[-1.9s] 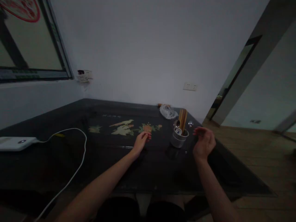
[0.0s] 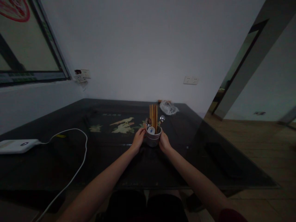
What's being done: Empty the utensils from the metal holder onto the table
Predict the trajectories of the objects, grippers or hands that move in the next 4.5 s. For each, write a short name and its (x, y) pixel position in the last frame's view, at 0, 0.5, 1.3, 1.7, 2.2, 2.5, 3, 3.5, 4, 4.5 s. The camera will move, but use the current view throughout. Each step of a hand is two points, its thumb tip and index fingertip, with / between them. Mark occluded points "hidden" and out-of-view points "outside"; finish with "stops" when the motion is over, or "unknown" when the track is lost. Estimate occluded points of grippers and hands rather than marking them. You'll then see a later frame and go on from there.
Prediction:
bunch of brown chopsticks with a shiny metal spoon: (155, 120) (155, 120) (155, 120) (154, 121) (154, 120) (154, 120) (155, 117) (159, 99) (125, 108) (114, 124)
left hand: (145, 131)/(147, 130) (145, 129)/(146, 129) (145, 129)/(147, 130) (145, 129)/(147, 130) (145, 129)/(147, 130) (145, 129)/(147, 130) (144, 129)/(146, 130) (139, 125)/(141, 125) (121, 114)/(126, 113) (114, 122)/(119, 127)
right hand: (159, 128)/(155, 129) (158, 129)/(152, 130) (153, 126)/(152, 124) (152, 125)/(153, 126) (152, 124)/(155, 127) (152, 123)/(154, 127) (154, 118)/(154, 122) (157, 98)/(155, 102) (123, 105)/(126, 111) unknown

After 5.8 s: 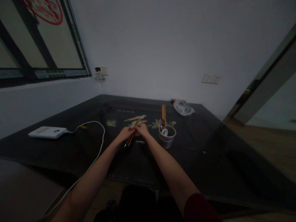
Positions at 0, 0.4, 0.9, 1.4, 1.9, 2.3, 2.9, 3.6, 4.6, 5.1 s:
bunch of brown chopsticks with a shiny metal spoon: (132, 134) (133, 133) (133, 134) (132, 136) (133, 135) (133, 135) (133, 136) (139, 130) stops
left hand: (137, 131)/(136, 133) (135, 131)/(135, 133) (132, 131)/(131, 132) (131, 132)/(130, 129) (132, 131)/(130, 129) (131, 131)/(130, 129) (133, 131)/(132, 128) (156, 127)/(157, 123) (165, 129)/(168, 126) (167, 129)/(168, 125)

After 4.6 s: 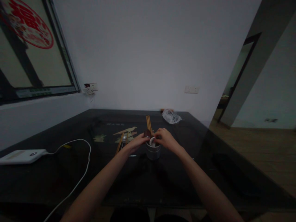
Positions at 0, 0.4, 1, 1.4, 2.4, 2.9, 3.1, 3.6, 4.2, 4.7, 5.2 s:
bunch of brown chopsticks with a shiny metal spoon: (121, 143) (121, 143) (121, 143) (121, 143) (121, 143) (121, 143) (121, 143) (115, 153) (118, 152) (120, 148) (120, 148)
bunch of light wooden chopsticks with a metal spoon: (149, 129) (147, 130) (147, 130) (145, 125) (110, 148) (109, 150) (109, 151) (108, 153) (107, 153) (108, 153) (109, 149)
white ceramic soup spoon: (152, 142) (154, 141) (154, 142) (153, 142) (122, 138) (118, 143) stops
left hand: (151, 140)/(154, 136) (152, 139)/(154, 135) (152, 135)/(153, 135) (149, 125)/(151, 128) (118, 140)/(117, 141) (114, 141)/(115, 142) (113, 141)/(114, 142) (112, 141)/(111, 138) (114, 141)/(112, 136) (113, 137)/(115, 134) (145, 152)/(146, 138)
right hand: (153, 141)/(154, 140) (154, 141)/(155, 139) (155, 141)/(156, 140) (155, 141)/(156, 140) (123, 131)/(124, 132) (120, 139)/(121, 142) (119, 141)/(120, 143) (117, 142)/(120, 141) (119, 141)/(123, 138) (116, 149)/(117, 153) (171, 137)/(169, 138)

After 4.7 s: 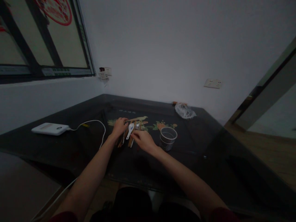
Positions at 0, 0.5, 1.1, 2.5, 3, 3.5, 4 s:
round metal utensil holder: (168, 138) (168, 138) (167, 138) (115, 123) (116, 123) stops
left hand: (127, 123)/(128, 120) (160, 142)/(161, 128) (169, 147)/(165, 132) (118, 127)/(111, 121) (119, 127)/(111, 120) (113, 116)/(101, 107) (167, 146)/(165, 145)
right hand: (132, 135)/(132, 139) (190, 132)/(186, 132) (174, 142)/(173, 139) (173, 143)/(171, 143) (173, 143)/(171, 144) (173, 143)/(171, 144) (173, 146)/(174, 143)

